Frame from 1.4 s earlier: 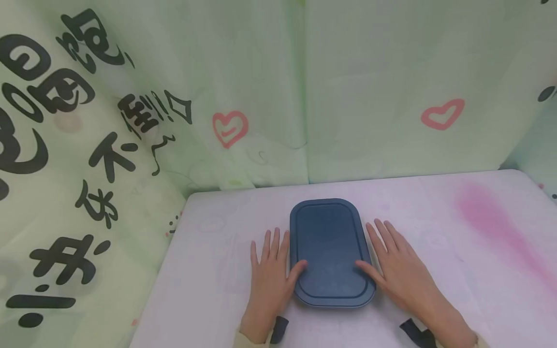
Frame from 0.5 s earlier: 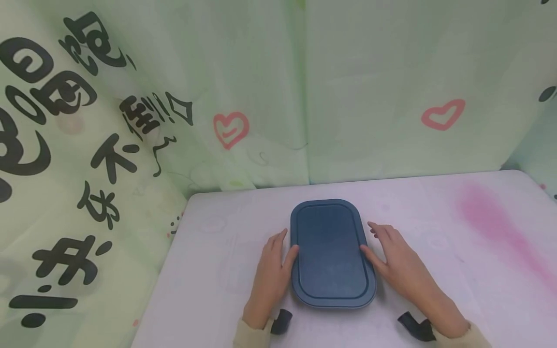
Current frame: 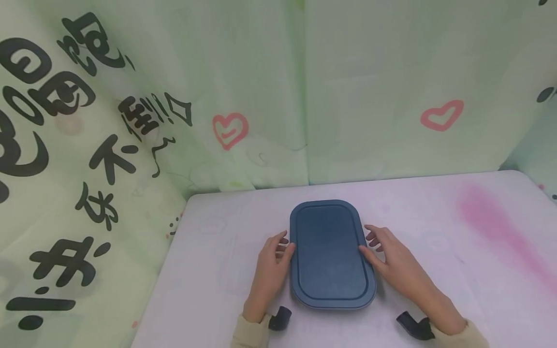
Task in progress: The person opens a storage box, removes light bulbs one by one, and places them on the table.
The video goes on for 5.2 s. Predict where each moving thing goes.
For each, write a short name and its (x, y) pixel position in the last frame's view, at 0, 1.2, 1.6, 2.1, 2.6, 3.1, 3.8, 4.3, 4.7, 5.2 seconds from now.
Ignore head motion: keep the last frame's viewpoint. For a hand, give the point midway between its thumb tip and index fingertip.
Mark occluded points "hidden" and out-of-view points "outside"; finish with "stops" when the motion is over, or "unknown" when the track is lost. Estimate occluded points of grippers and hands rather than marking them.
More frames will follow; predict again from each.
dark blue box lid: (332, 253) (331, 253) (331, 253) (332, 253) (332, 253) (331, 252) (330, 251) (328, 249) (325, 249) (315, 247)
left hand: (298, 235) (299, 241) (299, 243) (299, 242) (299, 241) (298, 241) (298, 241) (297, 239) (293, 239) (284, 239)

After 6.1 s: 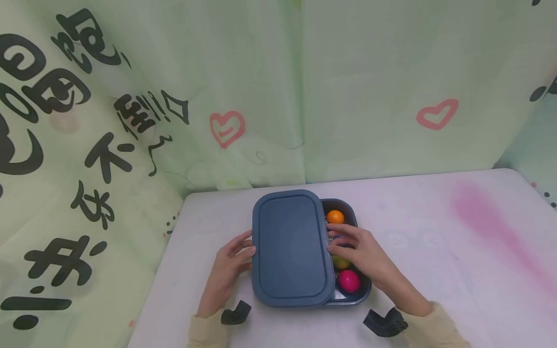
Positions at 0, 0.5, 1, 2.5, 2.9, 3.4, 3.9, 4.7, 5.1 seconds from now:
dark blue box lid: (292, 247) (281, 251) (270, 253) (240, 255) (233, 257) (231, 257) (230, 260) stops
left hand: (263, 239) (253, 243) (244, 244) (218, 248) (210, 250) (209, 250) (210, 251) (210, 251) (223, 248)
right hand: (333, 235) (322, 237) (311, 239) (279, 243) (271, 244) (267, 246) (264, 256) (266, 250) (278, 244)

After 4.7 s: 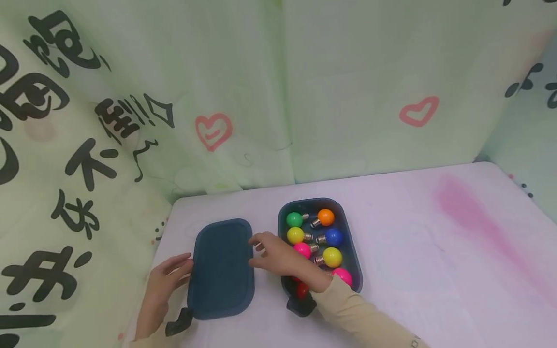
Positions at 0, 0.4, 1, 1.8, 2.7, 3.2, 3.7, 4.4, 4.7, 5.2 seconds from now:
left hand: (201, 255) (214, 251) (241, 248) (279, 241) (288, 244) stops
right hand: (258, 252) (269, 245) (289, 239) (308, 232) (309, 223) (303, 218) stops

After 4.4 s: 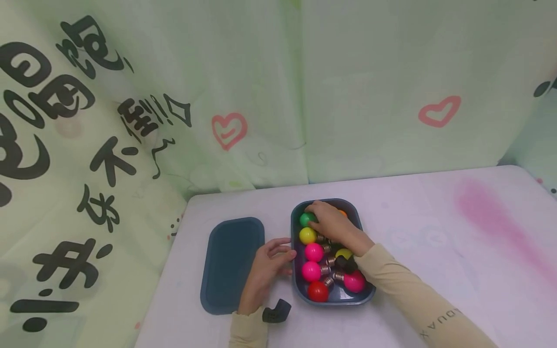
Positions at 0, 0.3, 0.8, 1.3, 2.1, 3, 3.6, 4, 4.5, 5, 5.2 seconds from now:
green light bulb: (307, 219) (307, 220) (307, 219) (308, 217) (316, 214) (333, 207) (349, 202) (358, 201) (367, 205) (371, 209) (372, 211)
right hand: (314, 216) (314, 216) (313, 217) (312, 215) (321, 214) (337, 208) (354, 203) (363, 202) (371, 204) (375, 208) (375, 209)

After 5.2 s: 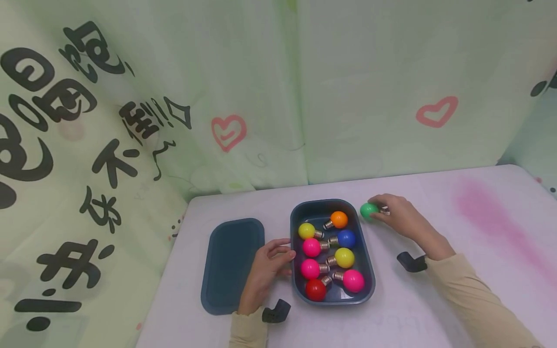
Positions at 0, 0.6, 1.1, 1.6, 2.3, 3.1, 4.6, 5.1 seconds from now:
right hand: (374, 209) (375, 211) (375, 211) (368, 208) (349, 210) (325, 217) (312, 227) (311, 227)

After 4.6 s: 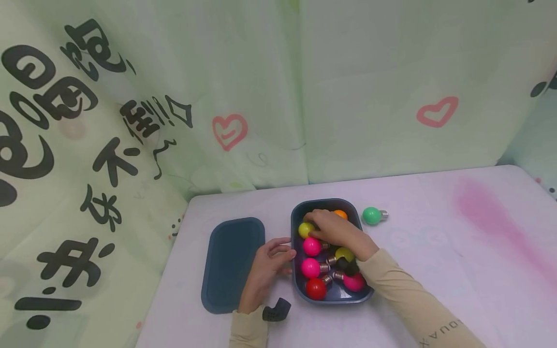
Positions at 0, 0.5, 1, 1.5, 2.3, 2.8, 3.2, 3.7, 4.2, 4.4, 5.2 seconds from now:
yellow light bulb: (307, 230) (305, 230) (312, 225) (320, 221) (340, 216) (355, 214) (364, 216) (373, 221) (376, 228) stops
right hand: (313, 227) (311, 226) (317, 224) (326, 221) (346, 218) (359, 217) (369, 219) (377, 224) (380, 229) stops

